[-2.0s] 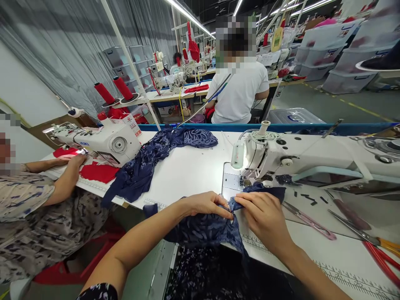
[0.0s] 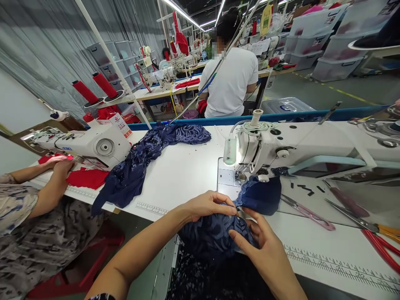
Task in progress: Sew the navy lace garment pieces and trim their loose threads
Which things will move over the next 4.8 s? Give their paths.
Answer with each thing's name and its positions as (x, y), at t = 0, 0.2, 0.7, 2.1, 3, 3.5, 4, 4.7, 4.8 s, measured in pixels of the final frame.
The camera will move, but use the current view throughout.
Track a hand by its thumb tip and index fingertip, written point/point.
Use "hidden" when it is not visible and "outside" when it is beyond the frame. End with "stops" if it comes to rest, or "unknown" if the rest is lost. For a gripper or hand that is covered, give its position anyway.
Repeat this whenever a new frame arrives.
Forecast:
navy lace garment piece: (226, 227) (226, 227) (233, 236) (225, 257) (228, 285) (225, 280) (221, 295) (219, 299) outside
left hand: (241, 212)/(237, 213) (242, 212)/(236, 214) (238, 249)/(241, 238) (234, 221)/(241, 219) (235, 256)/(241, 254) (218, 267)/(222, 259) (215, 275)/(216, 258) (212, 267)/(218, 272) (213, 267)/(217, 271)
right hand: (233, 226)/(238, 208) (231, 226)/(233, 209) (272, 218)/(266, 217) unknown

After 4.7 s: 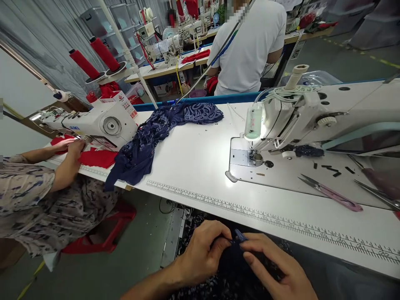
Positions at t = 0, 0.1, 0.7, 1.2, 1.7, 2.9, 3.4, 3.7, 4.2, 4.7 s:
navy lace garment piece: (233, 267) (234, 267) (233, 266) (235, 267) (239, 260) (250, 299) outside (176, 192) (202, 160) (206, 157)
left hand: (226, 239)/(231, 243) (226, 239)/(231, 243) (231, 238)/(234, 239) (235, 240)/(236, 238) (233, 236)/(235, 239) (244, 255)/(239, 256) outside (173, 140)/(171, 144) (231, 181)/(230, 187) (232, 178)/(238, 181)
right hand: (247, 254)/(244, 249) (247, 246)/(243, 241) (245, 242)/(244, 227) (246, 247)/(242, 229) (252, 245)/(248, 231) (268, 274)/(265, 281) outside (195, 137)/(186, 141) (237, 167)/(230, 170) (252, 162)/(231, 156)

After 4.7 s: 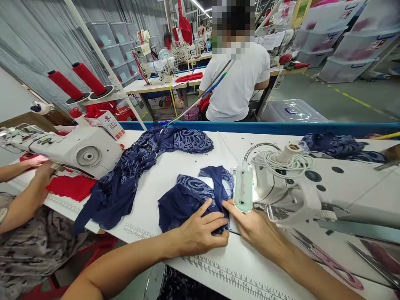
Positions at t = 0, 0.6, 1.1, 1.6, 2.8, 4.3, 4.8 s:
navy lace garment piece: (193, 200) (199, 185) (199, 186) hidden (204, 182) stops
left hand: (220, 231)/(227, 234) (229, 216)/(235, 215) (226, 220)/(232, 219) unknown
right hand: (241, 214)/(219, 203) (268, 229)/(246, 218) (245, 218)/(241, 212) (265, 225)/(255, 222) (257, 226)/(242, 215) unknown

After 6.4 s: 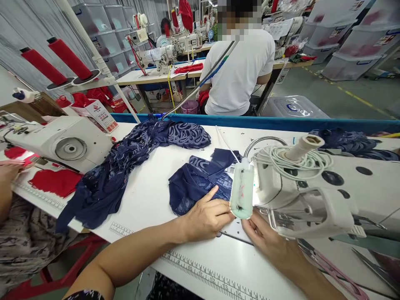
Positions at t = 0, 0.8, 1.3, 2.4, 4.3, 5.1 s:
left hand: (224, 217)/(236, 217) (224, 217)/(235, 215) (224, 217)/(235, 216) (223, 220)/(235, 217) (232, 214)/(235, 217) (224, 209)/(232, 211)

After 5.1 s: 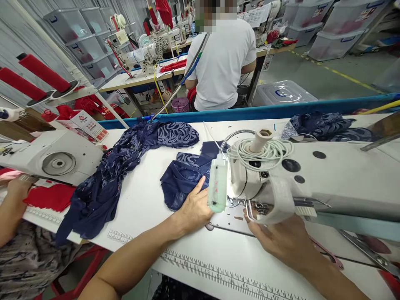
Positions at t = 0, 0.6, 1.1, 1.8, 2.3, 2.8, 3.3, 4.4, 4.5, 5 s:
navy lace garment piece: (186, 175) (187, 172) (167, 181) outside (205, 290) (210, 289) (212, 282) (200, 259) (200, 260) (208, 280)
left hand: (213, 203)/(221, 205) (214, 203)/(219, 204) (190, 199)/(192, 201) (197, 236)/(194, 245) (210, 241)/(210, 236) (221, 255)/(218, 245) (220, 243)/(216, 240) outside/(232, 274) (230, 298)/(229, 271) (218, 234)/(218, 231)
right hand: (254, 217)/(244, 214) (260, 212)/(247, 209) (253, 218)/(238, 221) unknown

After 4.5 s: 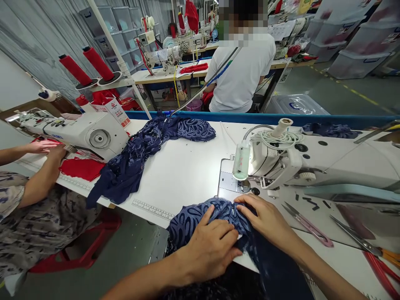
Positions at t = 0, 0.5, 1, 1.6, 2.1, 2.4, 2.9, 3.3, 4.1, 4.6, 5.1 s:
navy lace garment piece: (216, 227) (223, 239) (207, 234) (204, 249) (220, 252) (221, 251) (216, 246) (210, 244) (209, 244) (157, 221) (196, 196)
left hand: (241, 251)/(241, 235) (233, 207)/(233, 206) (205, 194)/(212, 196) (205, 221)/(211, 220) (213, 223)/(218, 230) (216, 224)/(220, 231) (218, 211)/(219, 214) (217, 208)/(218, 211) (213, 205)/(212, 211) (169, 178)/(174, 182) (234, 189)/(233, 185)
right hand: (240, 204)/(235, 204) (257, 214)/(246, 211) (232, 229)/(229, 214) (226, 228)/(218, 221) (240, 233)/(236, 235) (248, 231)/(244, 226) (256, 226)/(255, 225) (226, 229)/(226, 234) (227, 219)/(234, 228) (167, 200)/(176, 207) (232, 208)/(236, 214)

